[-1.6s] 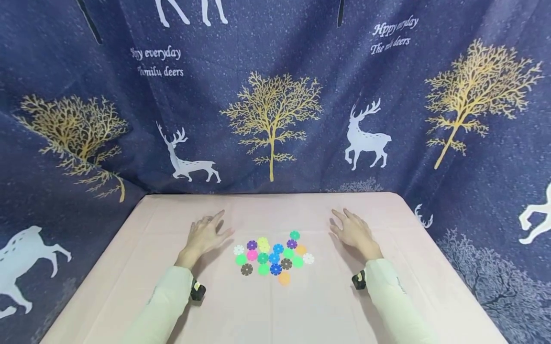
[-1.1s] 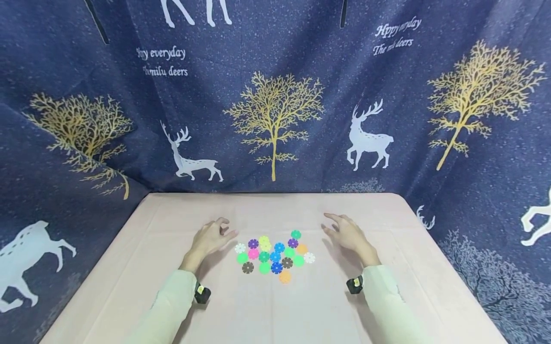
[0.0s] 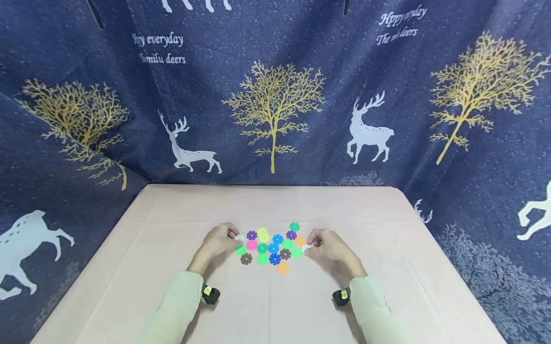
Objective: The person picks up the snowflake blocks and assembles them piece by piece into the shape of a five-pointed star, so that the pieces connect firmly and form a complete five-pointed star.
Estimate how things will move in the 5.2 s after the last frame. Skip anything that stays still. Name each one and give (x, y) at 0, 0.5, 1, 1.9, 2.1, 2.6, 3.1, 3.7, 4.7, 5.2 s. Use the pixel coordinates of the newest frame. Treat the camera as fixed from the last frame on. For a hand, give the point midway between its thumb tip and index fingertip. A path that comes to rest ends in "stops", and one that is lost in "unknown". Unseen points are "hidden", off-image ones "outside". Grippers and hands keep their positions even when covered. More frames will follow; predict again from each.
white snowflake block: (240, 238) (239, 237) (245, 241) (269, 245) (273, 242) (277, 242) (280, 238) (280, 236) (283, 239) (279, 241)
white snowflake block: (307, 247) (307, 247) (306, 244) (293, 240) (289, 240) (286, 238) stops
left hand: (238, 240) (238, 240) (244, 243) (266, 243) (270, 241) (274, 241) (278, 239) (279, 238) (281, 240) (277, 243)
right hand: (307, 250) (307, 251) (307, 251) (293, 244) (289, 242) (286, 241) (287, 236) (287, 234) (287, 235) (292, 236)

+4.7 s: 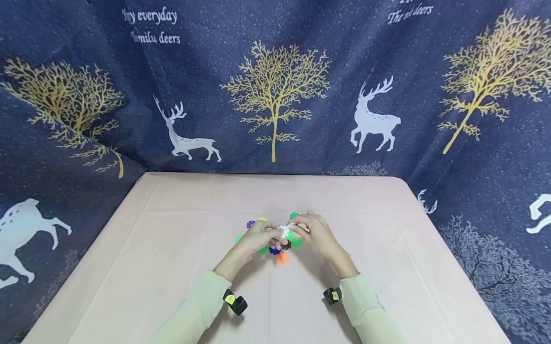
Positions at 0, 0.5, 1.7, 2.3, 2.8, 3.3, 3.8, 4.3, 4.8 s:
orange snowflake block: (300, 232) (300, 232) (301, 233) (293, 233) (290, 232) (288, 232) (290, 232) (297, 223) (316, 203)
left hand: (282, 232) (277, 235) (274, 234) (275, 235) (277, 235) (278, 235) (280, 235) (278, 238) (262, 242)
right hand: (288, 228) (293, 228) (299, 236) (292, 238) (289, 236) (287, 236) (287, 236) (295, 226) (318, 206)

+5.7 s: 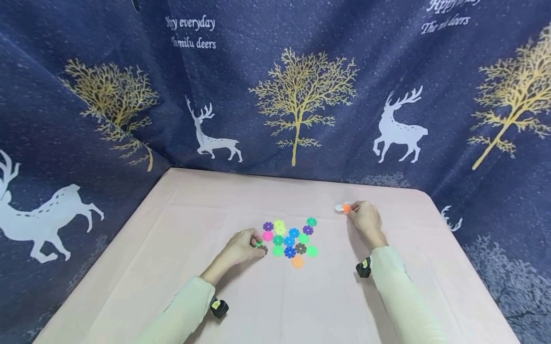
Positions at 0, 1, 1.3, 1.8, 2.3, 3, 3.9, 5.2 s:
brown snowflake block: (262, 249) (263, 249) (269, 249) (278, 248) (283, 246) (290, 246) (293, 246) (292, 250)
light green snowflake block: (313, 251) (313, 251) (312, 250) (314, 253) (309, 254) (302, 247) (300, 244) (298, 244)
left hand: (261, 249) (261, 252) (267, 251) (278, 251) (285, 250) (287, 252) (293, 250) (289, 255)
right hand: (351, 211) (326, 230) (311, 249) (312, 257) (309, 257) (302, 251) (301, 248) (301, 239)

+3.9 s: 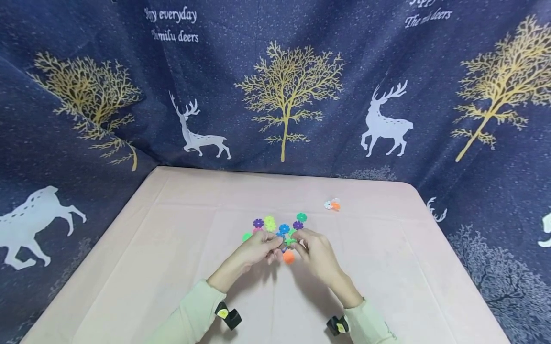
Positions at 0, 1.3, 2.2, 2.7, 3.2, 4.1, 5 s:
teal green snowflake block: (301, 217) (301, 217) (300, 216) (306, 218) (308, 223) (300, 222) (292, 232)
left hand: (283, 247) (278, 252) (273, 252) (274, 253) (277, 252) (278, 242) (278, 236)
right hand: (291, 244) (291, 235) (299, 216) (303, 221) (307, 227) (300, 226) (290, 236)

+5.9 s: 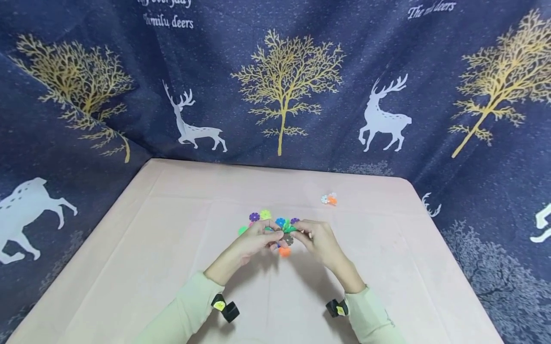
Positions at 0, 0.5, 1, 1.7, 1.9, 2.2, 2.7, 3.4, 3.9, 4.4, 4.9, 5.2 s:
brown snowflake block: (284, 233) (287, 233) (301, 215) (325, 205) stops
light green snowflake block: (288, 226) (291, 228) (309, 212) (333, 205) (336, 205) stops
teal green snowflake block: (292, 229) (295, 229) (314, 216) (338, 209) (341, 209) (342, 210) (340, 212) (336, 213) stops
light green snowflake block: (242, 230) (242, 230) (242, 230) (242, 230) (242, 230) (243, 234) (243, 232) (245, 234) (251, 237) (256, 234) (262, 230) (267, 232)
left hand: (281, 235) (283, 234) (271, 229) (250, 211) (247, 218) (242, 226) (243, 234) (246, 237) (251, 243) (257, 242) (261, 237) (265, 238)
right hand: (289, 234) (291, 233) (310, 219) (334, 211) (338, 211) (339, 210) (338, 212) (314, 215) (294, 224) (295, 226) (294, 229) (288, 230)

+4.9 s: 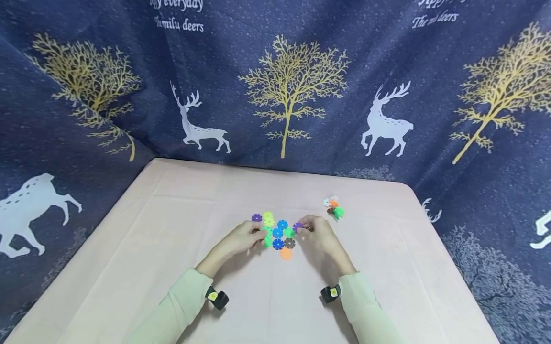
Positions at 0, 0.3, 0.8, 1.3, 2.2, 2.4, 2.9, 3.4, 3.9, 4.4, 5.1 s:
light green snowflake block: (267, 230) (272, 232) (275, 232) (278, 234) (281, 238) (277, 239) (273, 238) (272, 237) (274, 236) (277, 234) (280, 236)
purple snowflake block: (299, 226) (293, 226) (287, 228) (286, 230) (286, 232) (283, 233) (278, 231) (277, 231) (279, 229) (282, 228) (285, 228)
left hand: (264, 238) (269, 239) (273, 238) (276, 238) (279, 239) (275, 241) (270, 240) (269, 239) (271, 237) (274, 236) (277, 238)
right hand: (296, 230) (291, 231) (285, 231) (284, 233) (285, 234) (286, 235) (286, 242) (291, 249) (293, 247) (292, 240) (289, 236)

